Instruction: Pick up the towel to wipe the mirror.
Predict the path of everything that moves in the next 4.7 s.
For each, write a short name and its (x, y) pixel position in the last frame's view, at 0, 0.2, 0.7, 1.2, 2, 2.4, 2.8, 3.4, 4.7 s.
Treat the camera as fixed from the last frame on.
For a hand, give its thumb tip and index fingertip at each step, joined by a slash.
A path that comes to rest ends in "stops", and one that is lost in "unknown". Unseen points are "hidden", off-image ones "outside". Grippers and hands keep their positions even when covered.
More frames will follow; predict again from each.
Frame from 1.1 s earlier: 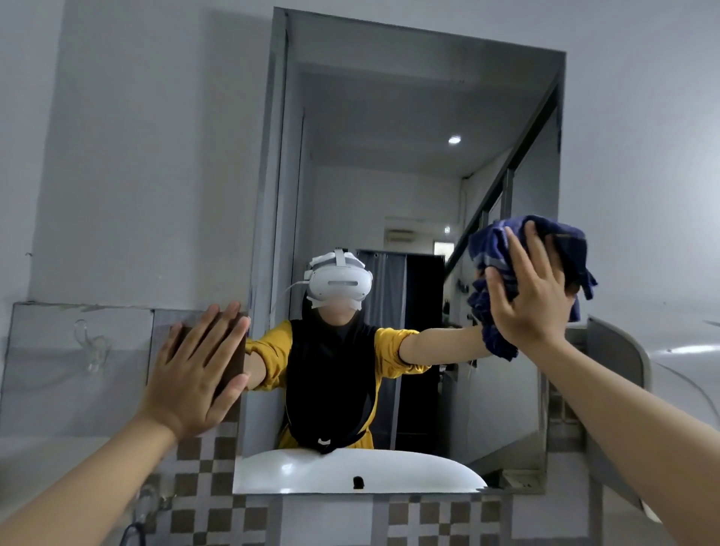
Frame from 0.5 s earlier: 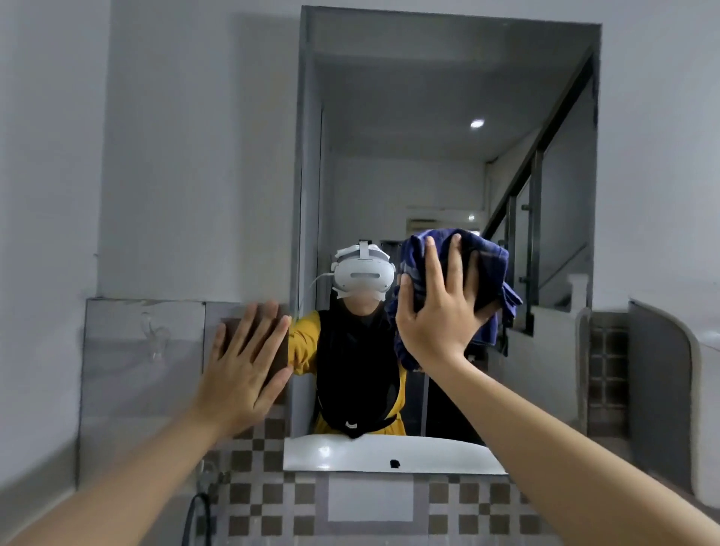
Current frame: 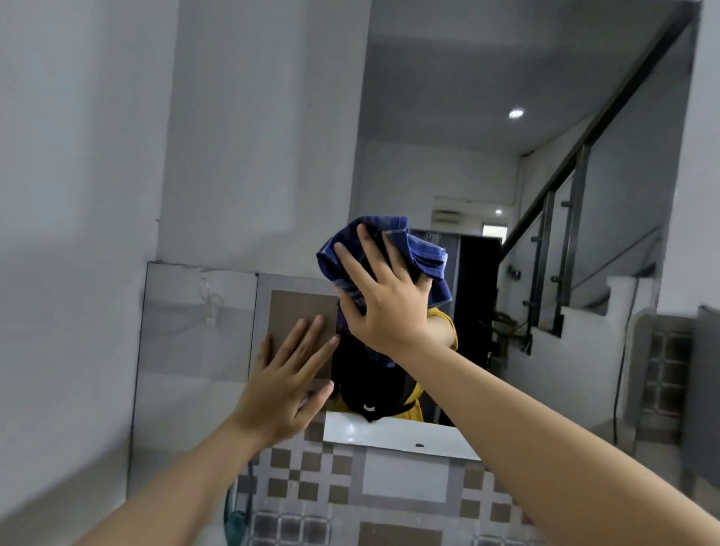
blue plaid towel: (385, 268) (428, 287) (549, 312) (620, 350) (403, 340) (407, 365) (513, 384) (603, 418) (311, 428)
left hand: (331, 385)/(334, 335) (330, 383)/(333, 335) (333, 385)/(334, 334) (334, 386)/(336, 336) (290, 367)/(294, 315) (281, 359)/(287, 316) (282, 358)/(287, 314) (282, 358)/(286, 313) (274, 347)/(297, 332)
right hand: (344, 283)/(343, 246) (386, 305)/(383, 266) (507, 318)/(515, 277) (576, 344)/(594, 306) (356, 340)/(372, 303) (369, 374)/(370, 340) (476, 388)/(485, 353) (570, 406)/(609, 378) (313, 403)/(340, 374)

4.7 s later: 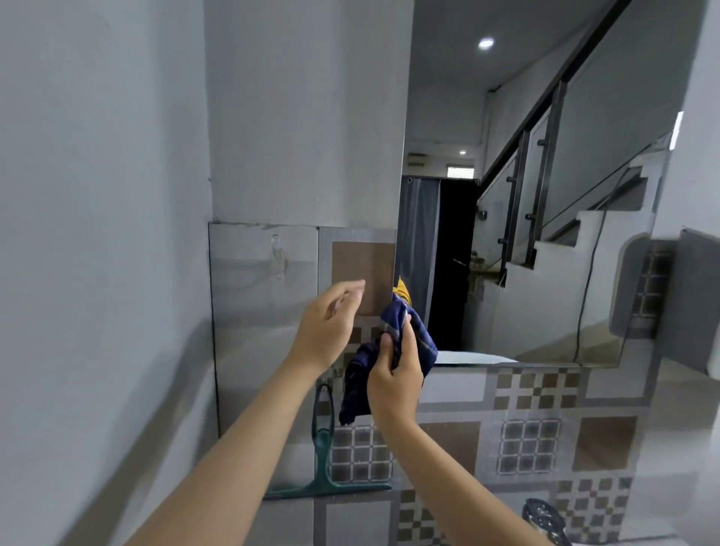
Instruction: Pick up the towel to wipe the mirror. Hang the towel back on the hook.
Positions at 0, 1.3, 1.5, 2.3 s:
blue plaid towel: (386, 355) (292, 301) (276, 266) (284, 292)
left hand: (357, 290)/(368, 277) (272, 271)/(276, 247) (257, 232)/(260, 211) (246, 281)/(250, 260)
right hand: (386, 335)/(403, 310) (309, 265)/(303, 240) (276, 234)/(284, 204) (305, 252)/(313, 248)

